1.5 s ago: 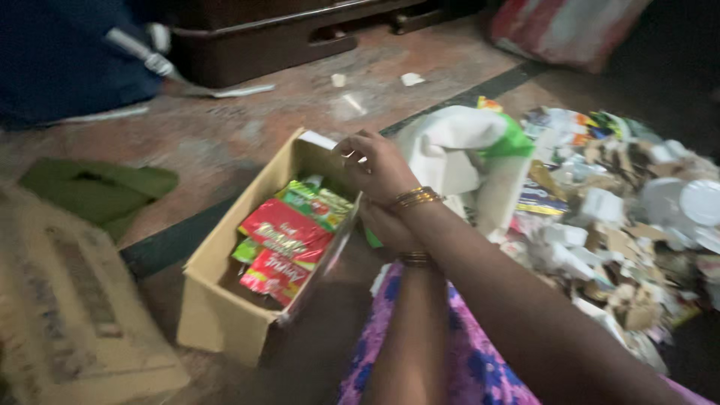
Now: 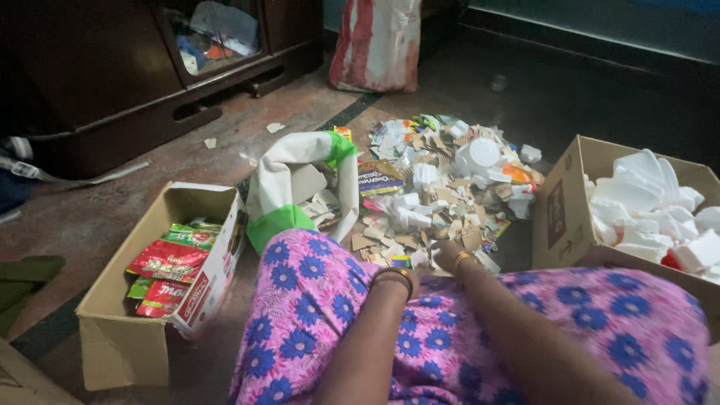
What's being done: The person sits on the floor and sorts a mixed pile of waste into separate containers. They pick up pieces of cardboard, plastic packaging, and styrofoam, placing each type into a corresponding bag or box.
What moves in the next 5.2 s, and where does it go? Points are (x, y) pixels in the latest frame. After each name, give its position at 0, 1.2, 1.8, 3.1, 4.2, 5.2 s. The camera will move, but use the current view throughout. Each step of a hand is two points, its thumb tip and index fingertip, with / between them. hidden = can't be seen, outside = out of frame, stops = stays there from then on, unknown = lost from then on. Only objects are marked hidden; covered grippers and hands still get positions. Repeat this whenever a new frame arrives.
dry corn cob: hidden hidden hidden (419, 213) (415, 212) (452, 222)
left hand: (419, 294)/(407, 284) (396, 245)/(377, 221) (400, 243)/(386, 220) (415, 224)/(408, 210) (411, 215)/(400, 210) (392, 233)/(389, 220)
right hand: (435, 256)/(430, 250) (476, 241)/(487, 226) (448, 237)/(445, 219) (434, 210)/(430, 202) (421, 213)/(426, 211) (462, 229)/(468, 220)

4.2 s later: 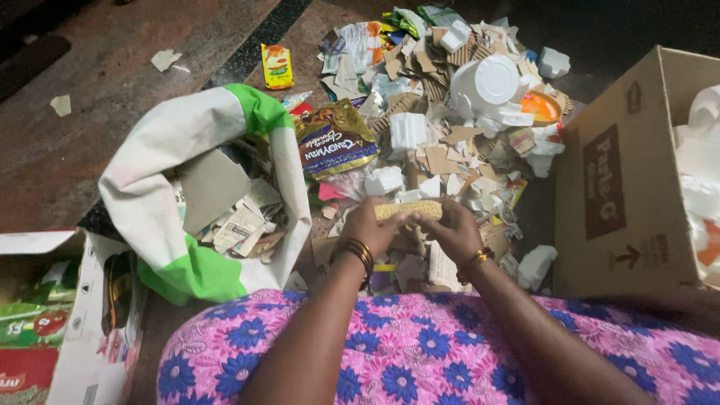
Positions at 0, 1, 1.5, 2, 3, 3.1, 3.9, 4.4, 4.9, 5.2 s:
dry corn cob: (407, 210) (464, 225) outside hidden hidden hidden hidden hidden hidden hidden
torn newspaper piece: (446, 268) (446, 268) (446, 268) (446, 268) (446, 268) (446, 268) (420, 270) (425, 266) (427, 243) (448, 244)
left hand: (402, 218)/(384, 206) (375, 246)/(369, 229) (358, 252)/(355, 235) (362, 240)/(359, 224) (378, 263)/(347, 223) (379, 265)/(346, 222) (386, 271)/(368, 209) (389, 256)/(380, 220) (388, 231)/(381, 231) (386, 229)/(382, 220)
right hand: (417, 217)/(423, 205) (480, 238)/(488, 220) outside outside (453, 248)/(450, 234) (451, 250)/(448, 233) (424, 274)/(410, 253) (423, 256)/(421, 246) (439, 235)/(434, 226) (458, 230)/(456, 224)

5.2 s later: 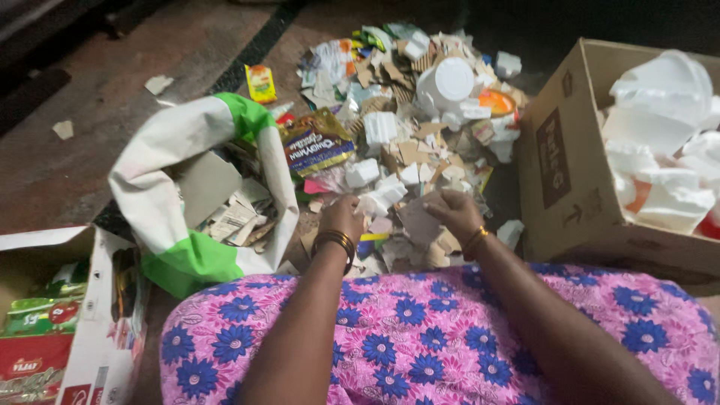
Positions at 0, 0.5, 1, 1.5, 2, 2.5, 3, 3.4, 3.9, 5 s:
torn newspaper piece: (419, 219) (400, 184) (312, 194) (226, 204) stops
handful of newspaper scraps: hidden hidden hidden hidden (396, 240) (383, 228) (397, 214) (409, 213) (414, 201) (423, 182)
left hand: (363, 211)/(359, 204) (323, 187)/(309, 169) (204, 178)/(194, 173) (354, 209)/(342, 197) (349, 246)/(339, 221) (366, 235)/(355, 202) (358, 221)/(346, 193) (348, 211)/(347, 193) (356, 232)/(352, 212) (361, 200)/(353, 189)
right hand: (426, 206)/(424, 202) (394, 187)/(391, 184) (282, 172)/(283, 163) (448, 235)/(450, 223) (410, 250)/(418, 241) (389, 250)/(390, 225) (411, 212)/(409, 208) (414, 221)/(413, 201) (427, 191)/(431, 188) (435, 181)/(437, 177)

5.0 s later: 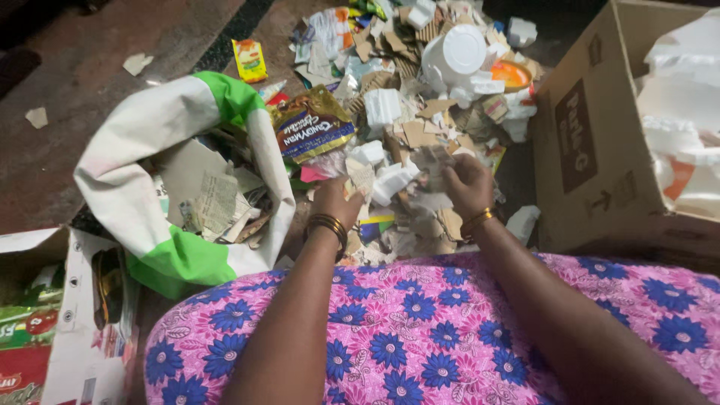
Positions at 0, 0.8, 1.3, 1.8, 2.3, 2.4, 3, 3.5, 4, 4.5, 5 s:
white and green cloth bag: (186, 182) (190, 209) (181, 196) (183, 194) (191, 199) stops
handful of newspaper scraps: (432, 172) (268, 105) (180, 165) (210, 177) (211, 192) stops
square brown cardboard piece: hidden hidden hidden hidden hidden hidden (421, 277) (398, 235) stops
left hand: (363, 193)/(354, 181) (205, 177)/(154, 159) (137, 205)/(73, 169) (104, 206)/(40, 168) (330, 185)/(320, 151) (377, 209)/(372, 182) (430, 321)/(434, 312) (393, 255)/(385, 241) (422, 308)/(411, 294) (368, 234)/(354, 214) (385, 234)/(374, 205)
right hand: (445, 170)/(446, 165) (283, 122)/(287, 119) (180, 186)/(170, 149) (220, 206)/(212, 172) (423, 192)/(414, 174) (468, 207)/(461, 185) (452, 307)/(447, 296) (467, 197)/(459, 190) (469, 228)/(472, 215) (470, 203)/(463, 190) (417, 241)/(410, 211)

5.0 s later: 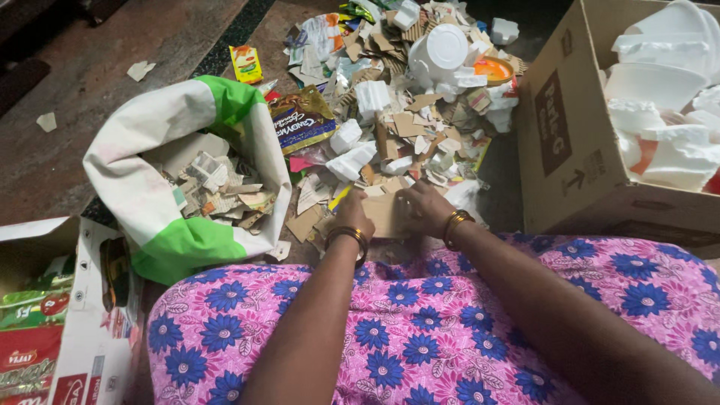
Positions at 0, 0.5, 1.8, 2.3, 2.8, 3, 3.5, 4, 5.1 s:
square brown cardboard piece: (386, 215) (411, 186) (413, 188) (410, 188) (412, 185) (412, 188) (411, 188) (411, 187) (238, 160)
left hand: (375, 218)/(364, 191) (346, 210)/(335, 198) (333, 205)/(321, 202) (348, 213)/(325, 197) (328, 203)/(322, 200) (335, 215)/(323, 202) (351, 232)/(322, 206) (332, 208)/(325, 205) (171, 158)/(124, 128)
right hand: (406, 224)/(399, 196) (423, 194)/(425, 183) (425, 195)/(436, 186) (424, 195)/(433, 187) (426, 195)/(432, 186) (424, 194)/(433, 184) (424, 195)/(433, 185) (425, 195)/(433, 183) (261, 169)/(263, 137)

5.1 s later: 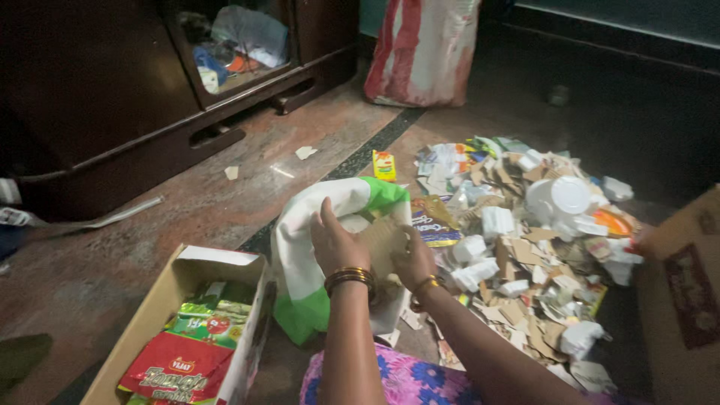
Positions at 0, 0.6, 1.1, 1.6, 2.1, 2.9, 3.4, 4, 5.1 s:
square brown cardboard piece: (380, 242) (354, 245) (334, 248) stops
yellow and blue carton scrap: (465, 306) (465, 306) (465, 306) (465, 306) (465, 306) (485, 310) (483, 303) (481, 287) hidden
small bunch of grey paper scraps: hidden hidden hidden (496, 330) (496, 330) (499, 325) (499, 335) (542, 307) (357, 240)
left hand: (344, 231)/(324, 202) (331, 231)/(306, 212) (463, 275)/(457, 253) (459, 324)/(452, 299) (459, 331)/(450, 308) (483, 324)/(472, 295) (476, 310)/(477, 289) (474, 300)/(473, 290) (364, 238)/(344, 235)
right hand: (395, 254)/(403, 229) (331, 265)/(325, 240) (561, 295)/(553, 278) (537, 327)/(533, 311) (514, 335)/(510, 318) (512, 337)/(510, 333) (509, 338)/(507, 321) (559, 319)/(559, 315) (460, 257)/(453, 246)

